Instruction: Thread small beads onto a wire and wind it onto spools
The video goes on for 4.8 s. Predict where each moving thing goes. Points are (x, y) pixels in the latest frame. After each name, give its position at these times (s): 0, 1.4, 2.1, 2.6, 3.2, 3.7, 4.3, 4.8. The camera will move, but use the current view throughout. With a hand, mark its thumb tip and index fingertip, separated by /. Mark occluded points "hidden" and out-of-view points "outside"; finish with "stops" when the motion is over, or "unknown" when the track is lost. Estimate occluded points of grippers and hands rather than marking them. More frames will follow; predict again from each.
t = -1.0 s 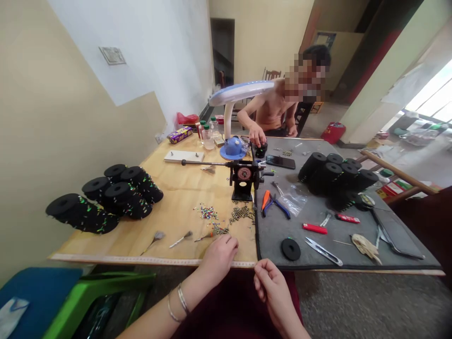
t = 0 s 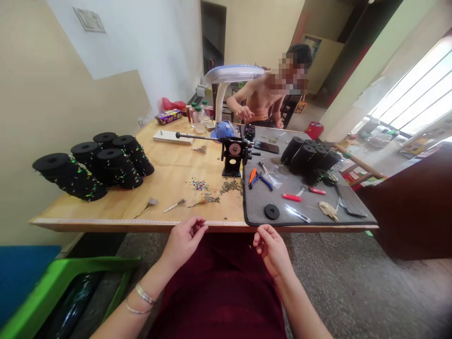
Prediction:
white-handled wire bundle with dark beads: (175, 204) (215, 259) (226, 257) (226, 259) (225, 260) stops
thin line threaded with small beads: (251, 245) (233, 259) (228, 256) (229, 255) (228, 256) (231, 258) (227, 262) (228, 258)
left hand: (205, 226)/(205, 223) (215, 251)/(212, 251) (229, 260)/(224, 262) (228, 260)/(225, 264) (230, 259)/(225, 261) (230, 254)/(226, 258) stops
right hand: (259, 227)/(260, 232) (235, 251)/(236, 257) (228, 253)/(230, 259) (228, 253)/(230, 259) (228, 253)/(230, 259) (231, 251)/(233, 260) (227, 257)/(229, 266) (228, 255)/(230, 263)

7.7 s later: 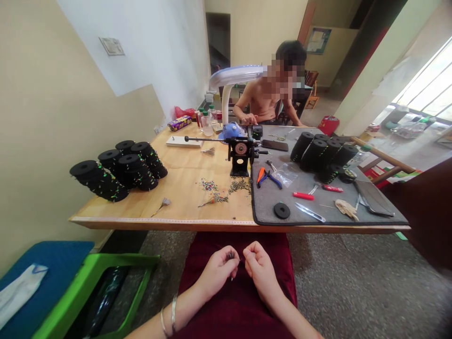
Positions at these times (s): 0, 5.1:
left hand: (239, 260)/(237, 264) (233, 262)/(234, 247)
right hand: (244, 248)/(248, 256) (256, 253)/(258, 259)

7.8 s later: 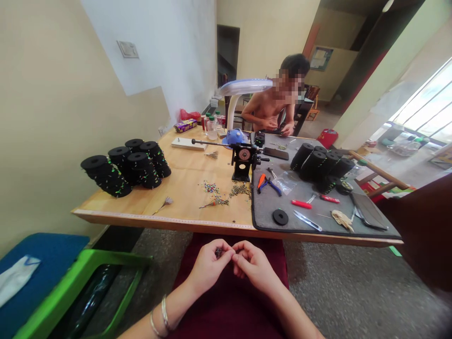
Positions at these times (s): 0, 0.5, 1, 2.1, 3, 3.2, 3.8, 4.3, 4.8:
white-handled wire bundle with dark beads: (220, 252) (197, 224) (180, 207) stops
wire bundle with orange beads: (209, 204) (209, 204) (209, 204) (230, 253) (224, 252) (224, 251) (226, 253) (222, 254) (217, 248)
thin line threaded with small beads: (234, 252) (239, 256) (240, 259) (234, 252) (234, 255) (233, 256) (233, 252) (235, 253) (230, 263)
left hand: (234, 250)/(232, 258) (207, 222)/(206, 219) (208, 207)/(211, 200) (237, 252)/(229, 258) (233, 250)/(229, 253) (232, 249)/(229, 252) (234, 254)/(231, 258) (236, 255)/(234, 260) (230, 245)/(229, 247)
right hand: (232, 253)/(231, 254) (241, 246)/(243, 253) (242, 245)/(244, 254) (233, 247)/(236, 254) (234, 250)/(238, 259) (233, 251)/(236, 260) (234, 247)/(235, 254) (238, 246)/(240, 255) (232, 264)/(236, 267)

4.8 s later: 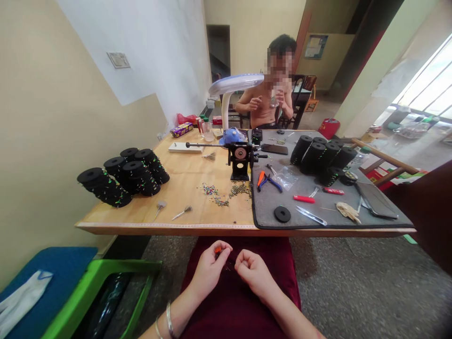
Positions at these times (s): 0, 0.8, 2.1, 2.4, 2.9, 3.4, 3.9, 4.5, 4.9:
white-handled wire bundle with dark beads: (182, 213) (182, 213) (182, 213) (182, 213) (182, 213) (179, 202) (215, 251) (231, 267) (231, 267)
wire bundle with orange beads: (218, 251) (216, 256) (210, 234) (208, 211) (195, 210) stops
thin line threaded with small beads: (232, 266) (237, 264) (237, 257) (240, 252) (237, 256) (238, 257) (239, 257) (236, 260) (234, 259)
left hand: (231, 248)/(231, 250) (235, 256)/(236, 255) (221, 234)/(221, 234) (211, 216)/(211, 213) (176, 211)/(182, 201) (177, 204)/(180, 196) (218, 241)/(215, 242) (237, 259)/(228, 264) (237, 262)/(230, 265)
right hand: (235, 267)/(239, 270) (237, 257)/(241, 264) (235, 250)/(240, 256) (242, 244)/(244, 252) (239, 249)/(241, 256) (238, 250)/(241, 258) (240, 250)/(242, 257) (235, 254)/(239, 261) (233, 255)/(237, 262)

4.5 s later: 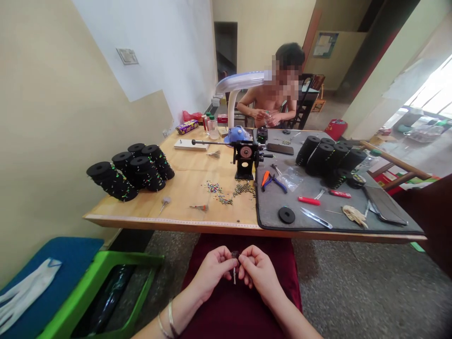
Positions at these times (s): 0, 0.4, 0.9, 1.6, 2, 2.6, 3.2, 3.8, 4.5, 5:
white-handled wire bundle with dark beads: (234, 266) (234, 266) (235, 266) (231, 262) (232, 261) (232, 260) (232, 258) (236, 264) (232, 258) (228, 253)
left hand: (240, 258)/(231, 262) (240, 262)/(233, 264) (243, 258)/(239, 260) (238, 253)/(234, 256) (238, 253)/(234, 256) (238, 252)/(234, 256) (238, 258)/(237, 263) (239, 255)/(236, 259) (241, 260)/(238, 265) (236, 249)/(237, 253)
right hand: (239, 253)/(242, 260) (236, 254)/(240, 261) (238, 252)/(243, 259) (237, 258)/(241, 265) (237, 257)/(241, 264) (237, 258)/(241, 265) (238, 253)/(241, 260) (245, 249)/(249, 257) (241, 251)/(246, 259) (240, 267)/(243, 270)

